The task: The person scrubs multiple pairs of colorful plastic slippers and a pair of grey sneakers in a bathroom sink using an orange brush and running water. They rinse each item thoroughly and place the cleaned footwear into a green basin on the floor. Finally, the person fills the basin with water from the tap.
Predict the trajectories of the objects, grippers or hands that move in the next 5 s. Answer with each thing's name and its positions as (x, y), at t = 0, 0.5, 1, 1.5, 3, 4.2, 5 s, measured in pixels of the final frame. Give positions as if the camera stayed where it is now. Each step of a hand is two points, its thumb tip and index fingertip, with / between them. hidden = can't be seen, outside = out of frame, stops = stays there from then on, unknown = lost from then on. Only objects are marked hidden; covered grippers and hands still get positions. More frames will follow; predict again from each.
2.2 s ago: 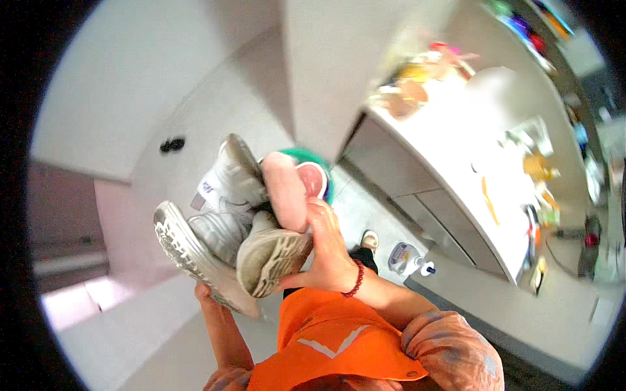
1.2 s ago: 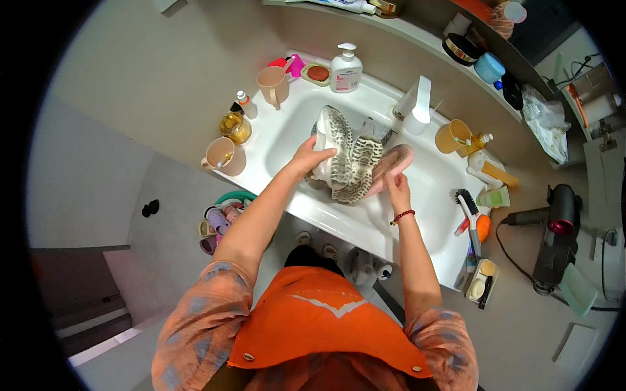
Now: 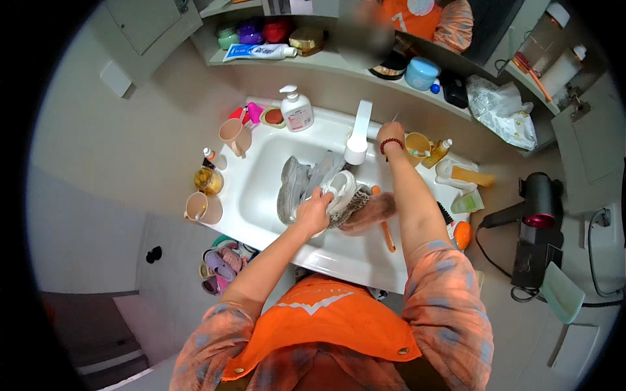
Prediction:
white sneaker: (338, 193) (344, 189) (329, 193) (326, 188) (330, 202) hidden hidden
green plastic basin: hidden hidden (217, 324) (217, 324) (217, 324) (217, 324) (239, 304)
orange brush: (385, 229) (385, 229) (385, 229) (385, 229) (413, 240) hidden hidden
faucet lever handle: (393, 121) (398, 125) (400, 127) (393, 134) stops
left hand: (328, 213)/(331, 199) (337, 209)/(337, 197) (343, 208)/(344, 191) (344, 197)/(348, 183) (348, 211)/(341, 205) (257, 326)/(258, 325) (311, 337)/(314, 336)
right hand: (387, 125)/(386, 130) (385, 131)/(386, 136) (393, 127)/(397, 133) (357, 188)/(365, 165) (407, 244)/(411, 235) (275, 268)/(279, 262) (262, 282)/(267, 277)

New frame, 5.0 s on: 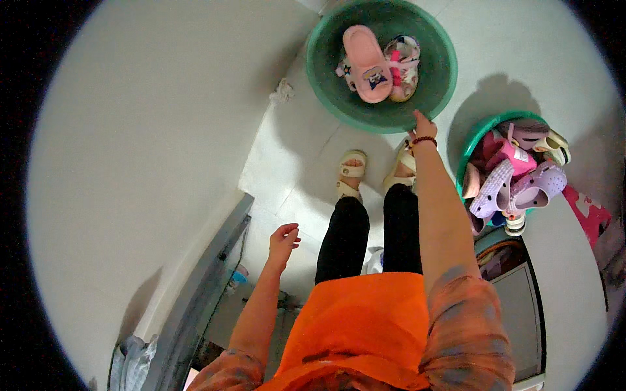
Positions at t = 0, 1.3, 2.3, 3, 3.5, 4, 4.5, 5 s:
green plastic basin: (380, 65) outside outside outside outside outside outside outside
pink slide with star decoration: (367, 64) outside outside outside stops
pink and white child's sandal: (402, 68) outside outside outside outside outside outside outside
pink and white child's sandal: (346, 70) outside outside outside outside outside outside outside
right hand: (414, 107)/(419, 113) outside outside outside outside outside outside outside

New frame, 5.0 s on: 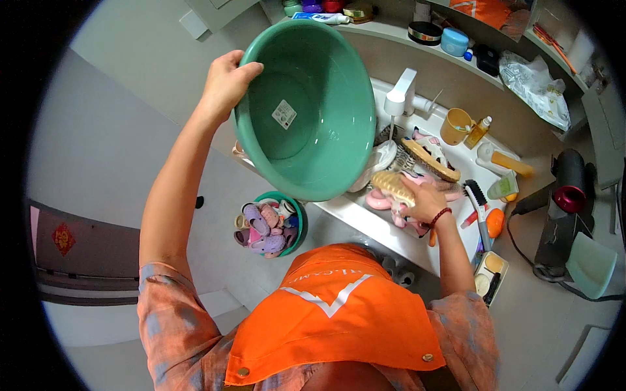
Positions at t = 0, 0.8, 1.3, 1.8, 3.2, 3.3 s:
green plastic basin: (305, 111) (338, 139) (348, 146) stops
left hand: (261, 64)/(259, 66) (278, 120)/(276, 120) (300, 136)/(301, 133) (292, 151)/(294, 146) (300, 161)/(301, 159) (300, 160)/(300, 159)
right hand: (405, 212)/(404, 177) (428, 163)/(420, 157) (374, 153)/(378, 154) (353, 132)/(354, 127) (339, 205)/(341, 201) (330, 198)/(331, 194)

